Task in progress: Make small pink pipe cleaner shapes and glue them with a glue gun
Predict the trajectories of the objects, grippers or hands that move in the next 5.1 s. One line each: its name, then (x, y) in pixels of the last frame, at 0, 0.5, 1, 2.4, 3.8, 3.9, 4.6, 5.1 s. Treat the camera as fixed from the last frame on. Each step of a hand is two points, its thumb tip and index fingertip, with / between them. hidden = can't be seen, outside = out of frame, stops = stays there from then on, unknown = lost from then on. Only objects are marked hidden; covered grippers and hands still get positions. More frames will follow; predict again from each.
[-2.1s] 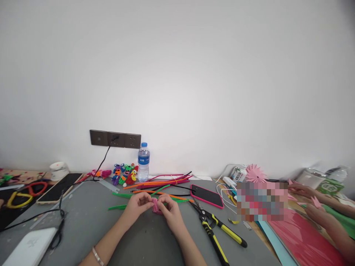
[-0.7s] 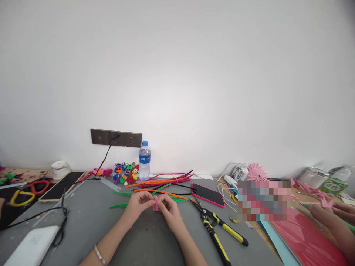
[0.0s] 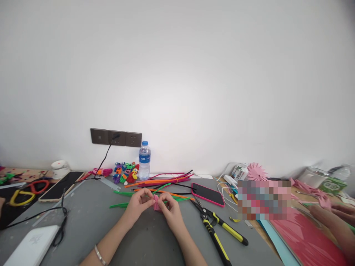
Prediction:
right hand: (159, 198)/(159, 206) (158, 199)/(159, 206) (157, 201)/(161, 207) (159, 200)/(159, 199) (160, 199)/(160, 197) (160, 198)/(159, 198) (160, 199)/(161, 200) (160, 199)/(159, 198)

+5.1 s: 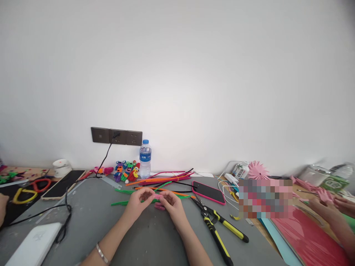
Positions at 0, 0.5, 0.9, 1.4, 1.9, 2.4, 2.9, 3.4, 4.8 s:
right hand: (160, 197)/(160, 196) (160, 198)/(160, 200) (159, 199)/(157, 199) (157, 200)/(156, 203) (158, 200)/(159, 193) (160, 197)/(161, 195) (161, 195)/(161, 195) (163, 196)/(163, 188) (162, 195)/(162, 196)

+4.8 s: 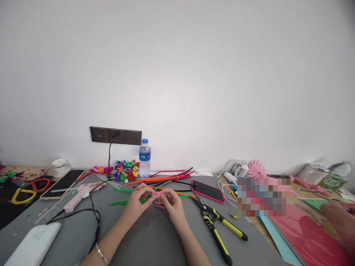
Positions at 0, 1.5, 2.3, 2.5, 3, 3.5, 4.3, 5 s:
right hand: (162, 195)/(161, 195) (161, 197)/(162, 199) (159, 198)/(161, 202) (159, 199)/(161, 203) (160, 198)/(161, 201) (161, 197)/(160, 198) (80, 225)/(72, 214) (59, 211)/(69, 205)

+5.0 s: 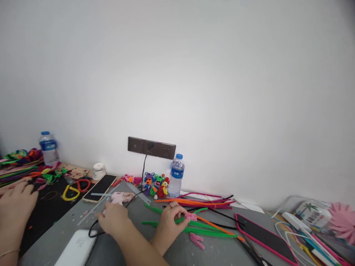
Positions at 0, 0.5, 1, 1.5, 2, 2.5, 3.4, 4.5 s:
folded pink pipe cleaner shape: (191, 216) (189, 214) (186, 212) stops
pale pink glue gun: (119, 199) (121, 190) (191, 203) (207, 220) (236, 235) (214, 236) (212, 236) (220, 237)
right hand: (98, 214)/(105, 209) (120, 204)/(110, 204) (200, 229)/(199, 232) (220, 249)/(210, 242) (227, 244)/(213, 221) (213, 245)/(197, 245) (209, 244)/(195, 247) (213, 242)/(204, 252)

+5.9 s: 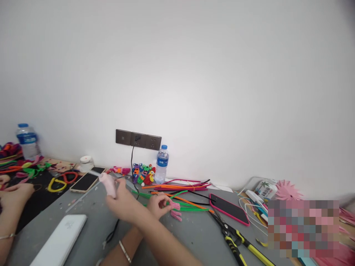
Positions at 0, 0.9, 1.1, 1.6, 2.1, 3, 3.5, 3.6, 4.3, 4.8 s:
folded pink pipe cleaner shape: (175, 205) (168, 195) (164, 192) (166, 193) (168, 195) (171, 198) (170, 198) (171, 199) (169, 196) (171, 200)
small pink pipe cleaner piece: (176, 214) (176, 214) (176, 213) (176, 212) (183, 198) (185, 199) (182, 199) (181, 199) (181, 195) (176, 197)
pale pink glue gun: (109, 185) (114, 176) stops
left hand: (172, 205)/(171, 205) (165, 195)/(164, 197) (163, 193)/(161, 194) (165, 194)/(162, 196) (166, 196)/(164, 196) (169, 199)/(167, 200) (168, 199)/(168, 199) (168, 199)/(168, 198) (167, 196)/(165, 196) (170, 199)/(169, 200)
right hand: (110, 198)/(113, 183) (113, 222)/(114, 215) (160, 207)/(159, 211) (176, 217)/(175, 217) (182, 201)/(180, 198) (186, 196)/(182, 192) (186, 196)/(184, 194) (186, 196)/(184, 197) (187, 195)/(184, 195) (181, 197)/(181, 200)

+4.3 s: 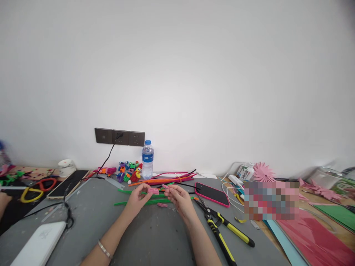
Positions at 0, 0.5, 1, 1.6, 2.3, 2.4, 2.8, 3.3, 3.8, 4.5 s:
folded pink pipe cleaner shape: (154, 191) (156, 195) (157, 197) (157, 197) (157, 199) (156, 199) (157, 199) (156, 199) stops
small pink pipe cleaner piece: (165, 188) (160, 191) (160, 195) (161, 194) (159, 199) stops
left hand: (152, 192)/(151, 192) (155, 194)/(154, 195) (156, 197)/(156, 197) (156, 196)/(155, 197) (157, 197)/(156, 198) (157, 197)/(156, 198) (158, 197)/(157, 197) (157, 197)/(156, 198) (156, 194)/(155, 195) (155, 193)/(155, 194)
right hand: (171, 188)/(169, 188) (165, 190)/(165, 193) (162, 193)/(163, 196) (166, 191)/(165, 195) (162, 198)/(161, 200) (162, 198)/(161, 201) (162, 198)/(160, 200) (161, 198)/(160, 201) (162, 196)/(159, 193) (159, 202)/(157, 192)

